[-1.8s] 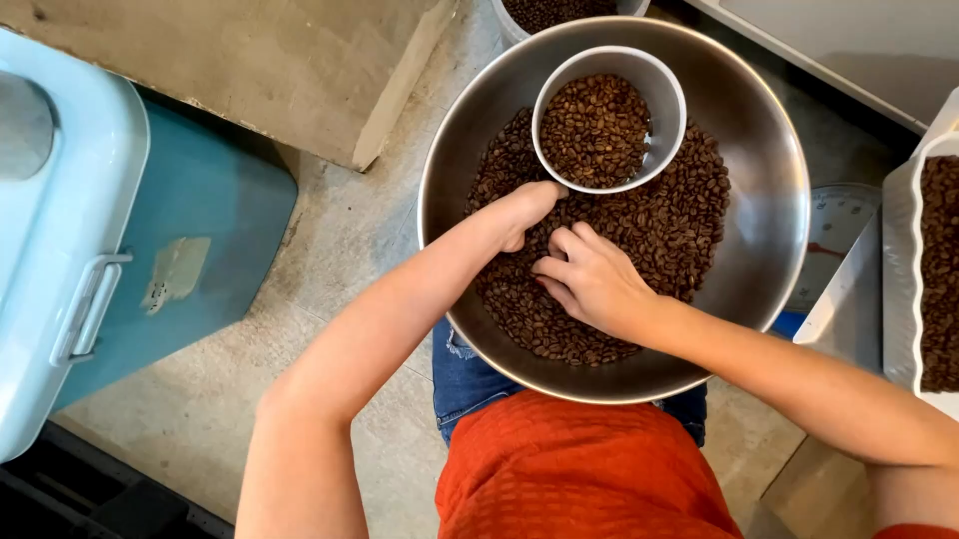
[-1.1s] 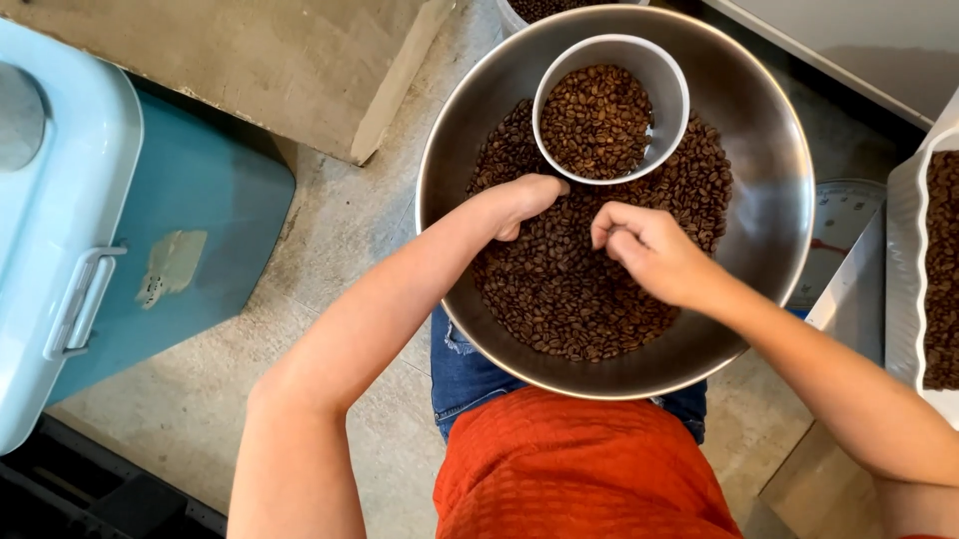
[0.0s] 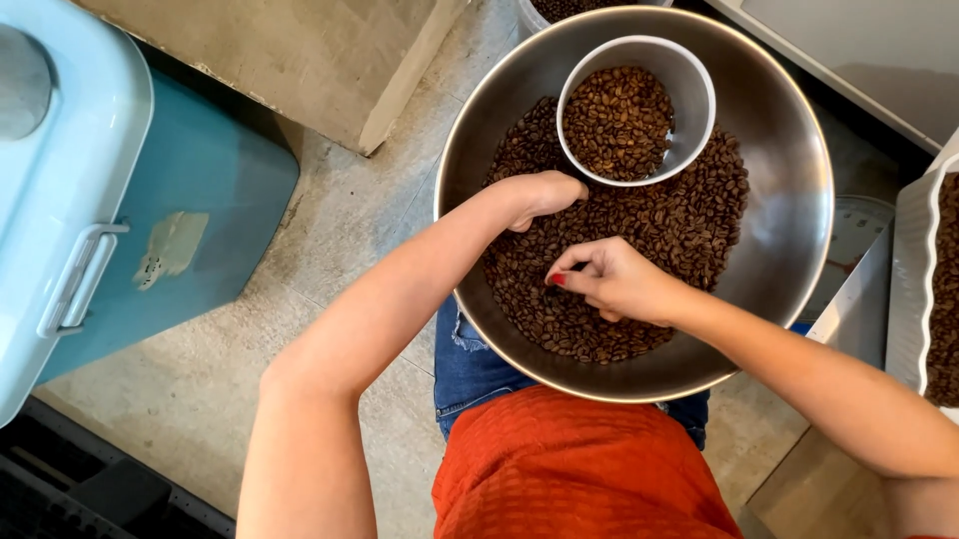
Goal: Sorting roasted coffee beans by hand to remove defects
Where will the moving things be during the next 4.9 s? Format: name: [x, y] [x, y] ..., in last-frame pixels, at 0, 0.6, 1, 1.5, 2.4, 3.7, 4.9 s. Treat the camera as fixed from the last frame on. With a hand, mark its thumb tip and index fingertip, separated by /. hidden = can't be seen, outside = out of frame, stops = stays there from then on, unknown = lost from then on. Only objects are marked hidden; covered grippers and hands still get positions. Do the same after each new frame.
left hand: [590, 188]/[570, 195] [605, 192]/[576, 189] [632, 203]/[590, 194] [642, 206]/[606, 199] [636, 211]/[600, 207] [585, 204]/[577, 209] [599, 195]/[566, 202]
right hand: [560, 280]/[547, 288] [631, 290]/[620, 311] [659, 241]/[642, 245] [632, 229]/[616, 217] [647, 228]/[639, 241] [699, 101]/[675, 49] [649, 232]/[637, 230]

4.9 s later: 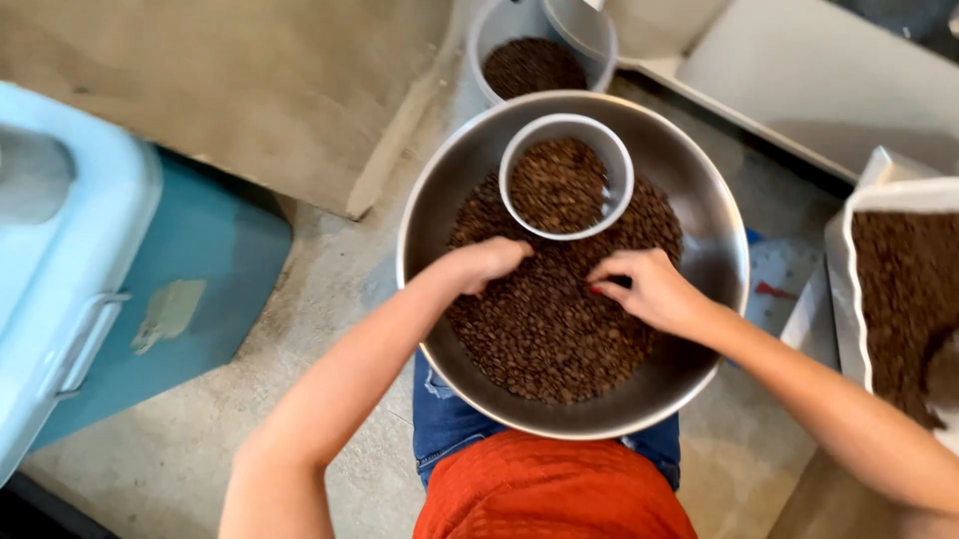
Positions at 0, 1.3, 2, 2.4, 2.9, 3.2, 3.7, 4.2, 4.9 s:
left hand: [549, 252]/[525, 259] [431, 315]/[449, 324] [433, 307]/[453, 313] [435, 307]/[463, 312] [452, 293]/[482, 299] [454, 282]/[478, 297] [435, 292]/[455, 305] stops
right hand: [595, 282]/[585, 281] [459, 304]/[439, 295] [482, 322]/[462, 291] [480, 333]/[456, 305] [501, 332]/[457, 306] [491, 333]/[470, 318] [532, 297]/[518, 298] [476, 324]/[462, 328] [471, 327]/[466, 324]

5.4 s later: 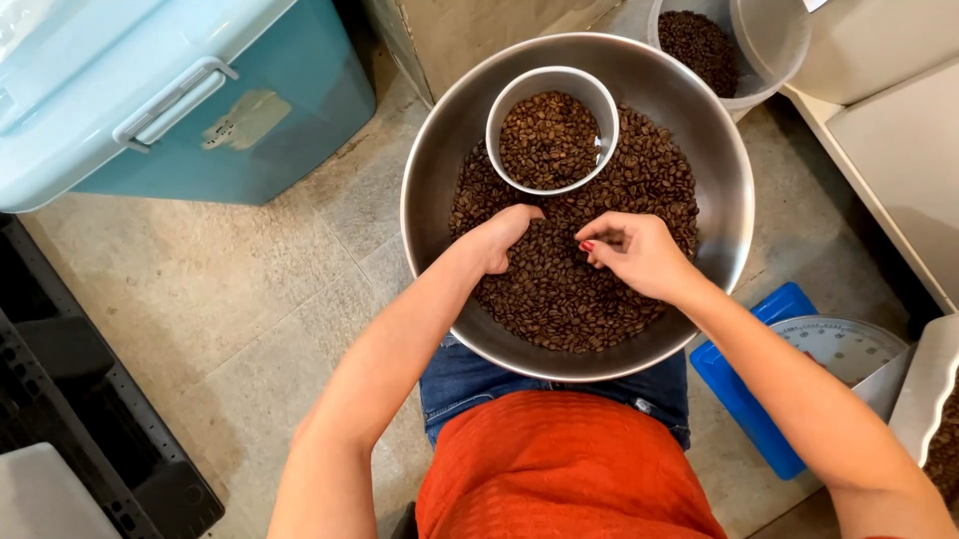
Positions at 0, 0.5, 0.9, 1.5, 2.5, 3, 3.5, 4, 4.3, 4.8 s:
roasted coffee bean: [580, 243] [602, 252] [592, 255] hidden hidden hidden hidden hidden hidden hidden
right hand: [592, 247]/[580, 239] [602, 243]/[575, 238] [600, 250]/[580, 234] [573, 208]/[570, 205] [601, 225]/[583, 221] [564, 225]/[555, 217] [578, 222]/[566, 237] [555, 136]/[535, 100] [633, 212]/[618, 192] [615, 260]/[603, 252]

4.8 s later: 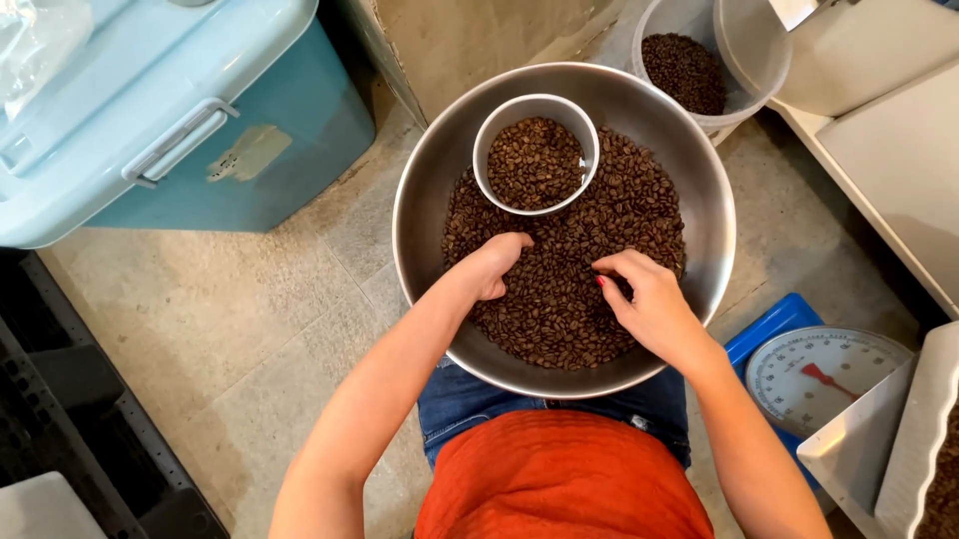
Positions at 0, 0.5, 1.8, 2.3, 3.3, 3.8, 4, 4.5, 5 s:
left hand: [548, 239]/[534, 251] [543, 240]/[528, 248] [525, 235]/[521, 241] [512, 226]/[502, 239] [518, 218]/[530, 240] [538, 215]/[529, 235] [544, 216]/[530, 234] [521, 223]/[530, 241] [521, 224]/[537, 246]
right hand: [604, 276]/[592, 269] [591, 293]/[580, 291] [560, 192]/[558, 155] [582, 260]/[603, 201] [622, 296]/[609, 283] [577, 277]/[565, 277] [574, 280]/[566, 280] [554, 269]/[536, 266] [540, 275]/[530, 274]

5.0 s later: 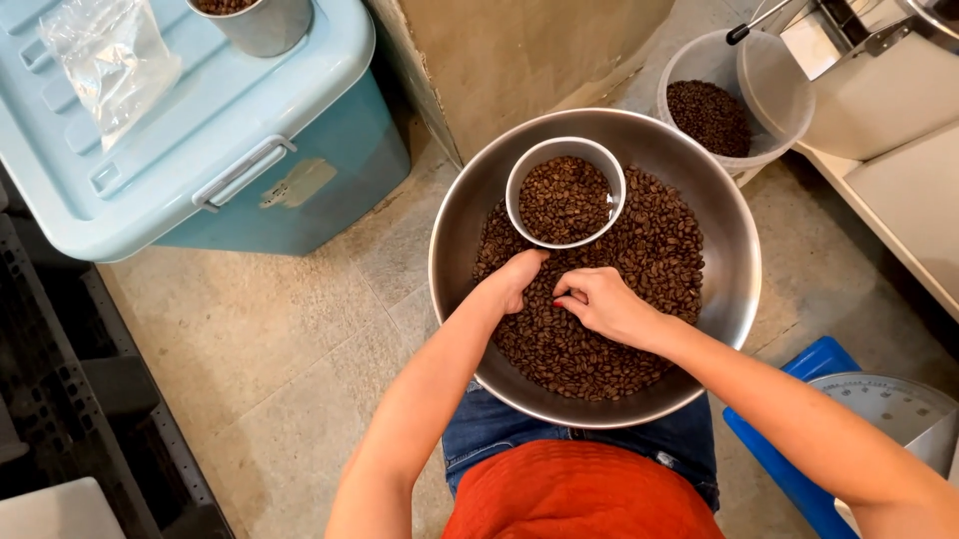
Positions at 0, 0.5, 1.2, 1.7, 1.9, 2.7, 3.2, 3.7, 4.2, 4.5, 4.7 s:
left hand: [544, 251]/[559, 272] [549, 253]/[563, 272] [537, 258]/[535, 270] [556, 274]/[571, 272] [558, 272]/[568, 267] [546, 277]/[556, 280] [544, 281]/[557, 279] [539, 261]/[522, 271] [556, 250]/[542, 265] [558, 247]/[546, 265] [541, 248]/[552, 270]
right hand: [562, 299]/[552, 298] [566, 199]/[559, 206] [600, 251]/[617, 219] [596, 304]/[585, 282] [589, 282]/[574, 272] [557, 278]/[558, 281] [589, 225]/[582, 228] [612, 284]/[614, 250] [584, 316]/[560, 266] [609, 307]/[575, 274] [620, 302]/[595, 284]

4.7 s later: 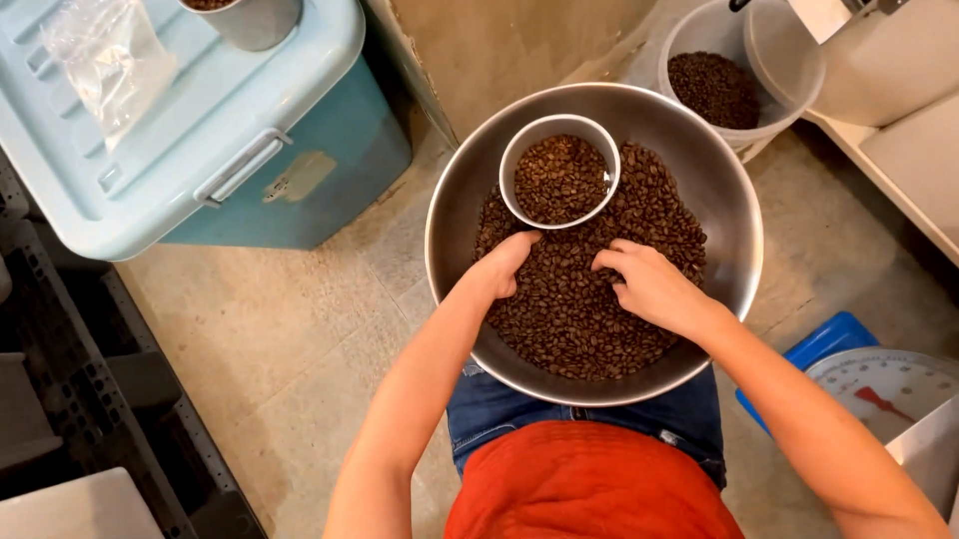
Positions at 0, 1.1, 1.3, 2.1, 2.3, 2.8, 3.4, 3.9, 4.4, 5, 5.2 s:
left hand: [539, 231]/[552, 254] [539, 237]/[547, 255] [548, 235]/[548, 255] [542, 246]/[553, 263] [557, 249]/[552, 258] [544, 245]/[551, 258] [545, 244]/[558, 260] [556, 245]/[569, 262] stops
right hand: [618, 282]/[593, 265] [562, 299]/[563, 299] [567, 292]/[559, 293] [620, 251]/[593, 239] [590, 281]/[581, 253] [612, 269]/[588, 258] [587, 231]/[588, 235] [601, 268]/[583, 260] [589, 293]/[579, 284] [608, 276]/[586, 272] [607, 282]/[590, 277]

